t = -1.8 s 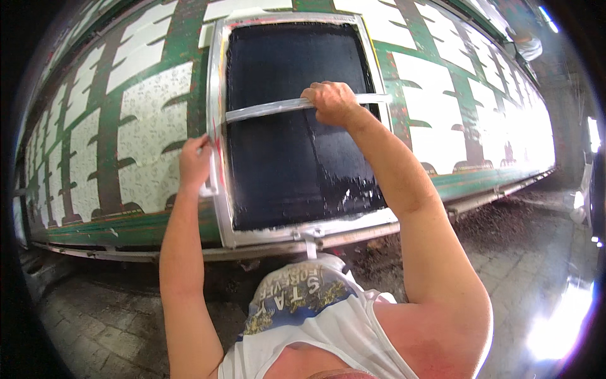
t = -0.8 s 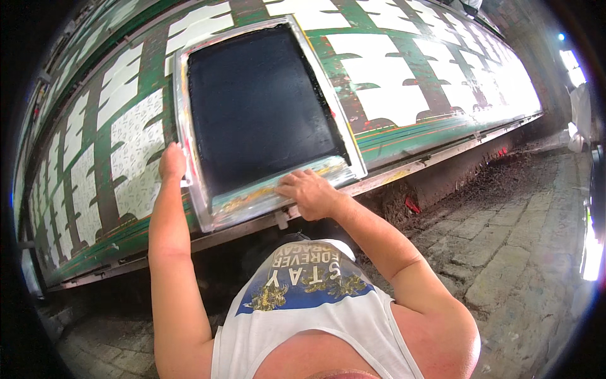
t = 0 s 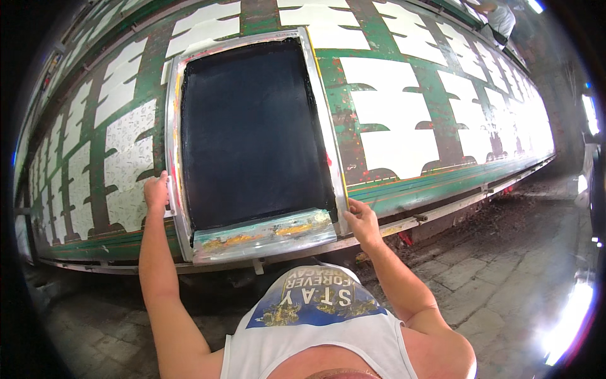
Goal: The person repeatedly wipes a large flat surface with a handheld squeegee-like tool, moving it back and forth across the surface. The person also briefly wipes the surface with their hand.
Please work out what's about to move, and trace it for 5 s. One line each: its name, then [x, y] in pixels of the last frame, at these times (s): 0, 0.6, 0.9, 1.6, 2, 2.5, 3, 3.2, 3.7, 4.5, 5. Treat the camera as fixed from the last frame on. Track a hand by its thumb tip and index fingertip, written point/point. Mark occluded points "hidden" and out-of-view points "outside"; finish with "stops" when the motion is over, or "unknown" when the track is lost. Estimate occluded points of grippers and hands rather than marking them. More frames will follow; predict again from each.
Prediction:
metal printing screen with black mesh: [253, 133] [262, 126] [308, 107] [377, 110] [383, 109] [391, 113] [377, 115] [376, 114] [389, 109] [386, 114] [388, 119]
paint-stained metal squeegee: [265, 235] [265, 235] [265, 235] [265, 235] [265, 235] [265, 235] [364, 198] [373, 197] [412, 189] [408, 170] [406, 177]
left hand: [165, 170]/[165, 184] [158, 164]/[159, 180] [193, 141]/[194, 158] [289, 137]/[285, 151] [303, 138]/[297, 148] [302, 139]/[293, 145] [296, 138]/[294, 147] [293, 139]/[287, 142] [316, 142]/[313, 134] [312, 134]/[310, 134] [312, 136]/[310, 134]
right hand: [345, 214]/[347, 200] [360, 207]/[361, 195] [399, 186]/[401, 175] [448, 182]/[446, 174] [447, 184]/[448, 176] [452, 186]/[455, 174] [421, 217]/[419, 203] [422, 216]/[418, 201] [435, 194]/[428, 181] [422, 173]/[409, 160] [417, 182]/[401, 170]

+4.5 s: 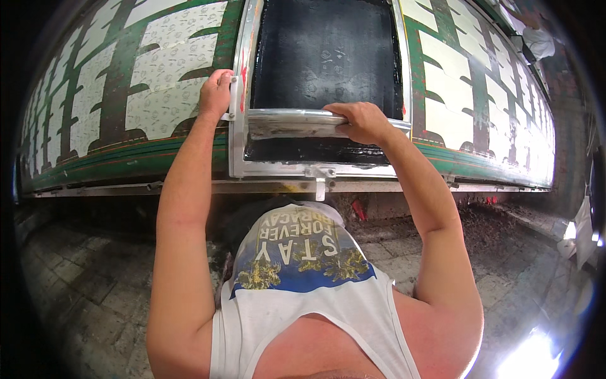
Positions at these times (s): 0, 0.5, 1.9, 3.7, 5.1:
metal printing screen with black mesh: [325, 62] [324, 67] [323, 68] [434, 132] [322, 60]
paint-stained metal squeegee: [327, 122] [323, 130] outside [322, 153] [322, 153]
left hand: [228, 73]/[231, 73] [227, 74]/[230, 73] [226, 95]/[225, 89] unknown
right hand: [339, 128]/[326, 110] [335, 138]/[320, 121] outside [531, 223]/[563, 199] [399, 138]/[411, 124]

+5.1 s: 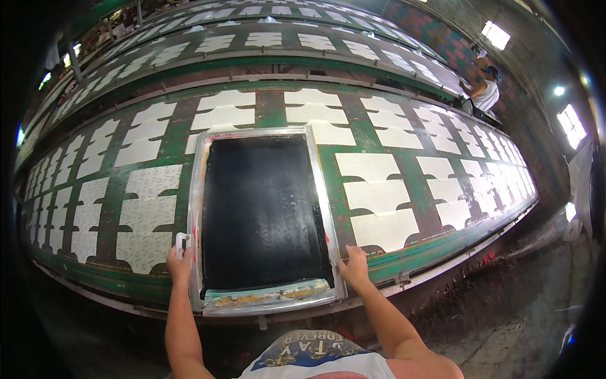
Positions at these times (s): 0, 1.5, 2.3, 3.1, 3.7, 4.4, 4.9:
metal printing screen with black mesh: [264, 208] [284, 185] [363, 204] [354, 209] [350, 206] [361, 204] [365, 200]
paint-stained metal squeegee: [269, 297] [269, 297] [269, 297] [269, 297] [269, 297] [269, 297] [381, 270]
left hand: [189, 248]/[182, 247] [169, 214]/[170, 218] [299, 238]/[298, 244] [303, 237]/[298, 246] [299, 236]/[288, 243] [299, 225]/[293, 223] [313, 222]/[307, 221]
right hand: [338, 261]/[347, 245] [366, 226]/[351, 224] [438, 215]/[422, 218] [456, 240]/[460, 244] [434, 264]/[421, 265] [471, 254]/[475, 246] [408, 280]/[404, 269]

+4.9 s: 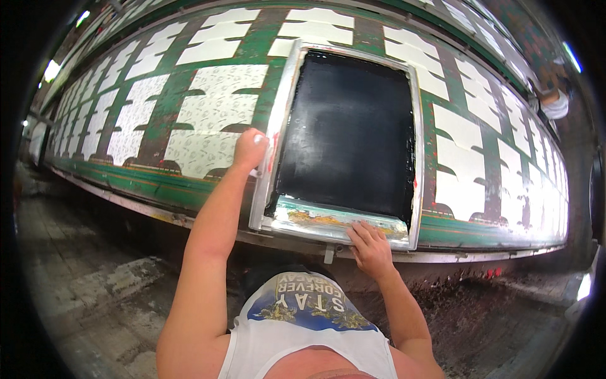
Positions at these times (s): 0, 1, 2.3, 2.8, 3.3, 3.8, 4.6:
paint-stained metal squeegee: [341, 223] [356, 194] [356, 92] [356, 71] [352, 113] [349, 194] [329, 228]
left hand: [265, 139]/[262, 137] [261, 151]/[257, 140] [251, 164]/[247, 153] [252, 167]/[241, 156] [249, 162]/[245, 151] [255, 150]/[251, 141] [247, 153]/[241, 159]
right hand: [354, 248]/[350, 230] [358, 202]/[349, 182] [364, 88]/[352, 73] [367, 69]/[358, 62] [364, 110]/[357, 103] [358, 204]/[349, 191] [389, 238]/[395, 224]

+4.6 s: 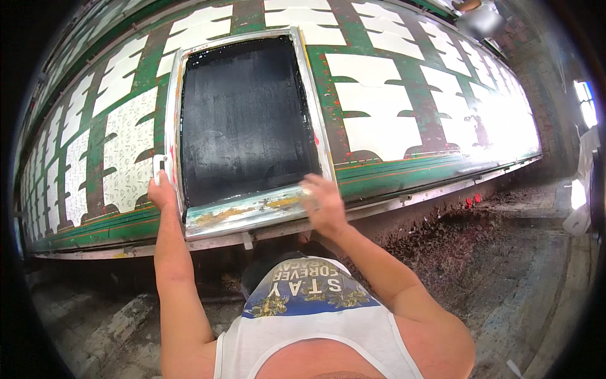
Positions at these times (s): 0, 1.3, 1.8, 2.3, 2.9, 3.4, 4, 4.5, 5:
metal printing screen with black mesh: [248, 123] [299, 96] [371, 100] [376, 98] [372, 104] [378, 100] [374, 100] [367, 105] [364, 106]
paint-stained metal squeegee: [254, 210] [254, 210] [254, 210] [254, 210] [366, 189] [383, 173] [374, 153] [352, 51] [346, 39]
left hand: [162, 170]/[161, 177] [188, 149]/[191, 154] [281, 143]/[280, 148] [294, 141]/[292, 150] [302, 137]/[301, 153] [314, 135]/[303, 129] [303, 143]/[298, 138] [300, 153]/[294, 149] [300, 156]/[295, 153]
right hand: [303, 202]/[304, 186] [392, 162]/[386, 158] [437, 162]/[432, 159] [443, 164]/[438, 160] [411, 193]/[405, 179] [411, 168]/[401, 162] [401, 144]/[395, 140] [374, 50]/[364, 45] [366, 41]/[355, 35]

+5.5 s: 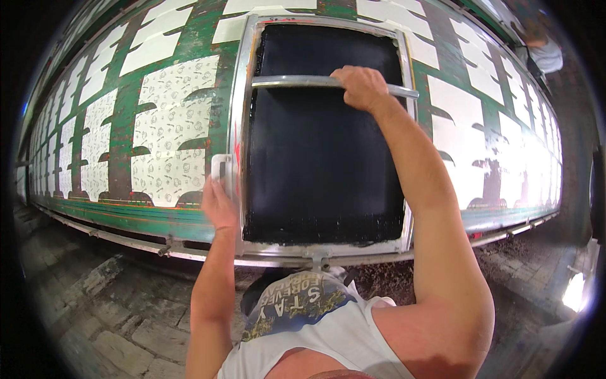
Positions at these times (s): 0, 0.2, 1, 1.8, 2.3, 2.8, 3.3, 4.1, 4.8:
metal printing screen with black mesh: [327, 128] [327, 133] [332, 132] [333, 133] [338, 132] [397, 127] [458, 146] [461, 149] [461, 154]
paint-stained metal squeegee: [333, 82] [334, 143] [328, 243] [332, 242] [332, 242] [332, 242] [332, 242] [332, 242] [452, 222]
left hand: [214, 181]/[215, 173] [215, 175]/[216, 166] [221, 164]/[215, 157] [209, 166]/[206, 168] [211, 169]/[206, 175] [247, 152]/[247, 154] [364, 169]/[358, 170] [376, 170]/[365, 173] [389, 175]/[384, 166]
right hand: [348, 88]/[336, 78] [349, 143]/[336, 132] [337, 248]/[327, 230] [400, 228]/[399, 214] [409, 230]/[408, 219] [447, 218]/[446, 209] [482, 217]/[479, 211] [486, 220]/[490, 211] [465, 233]/[466, 225]

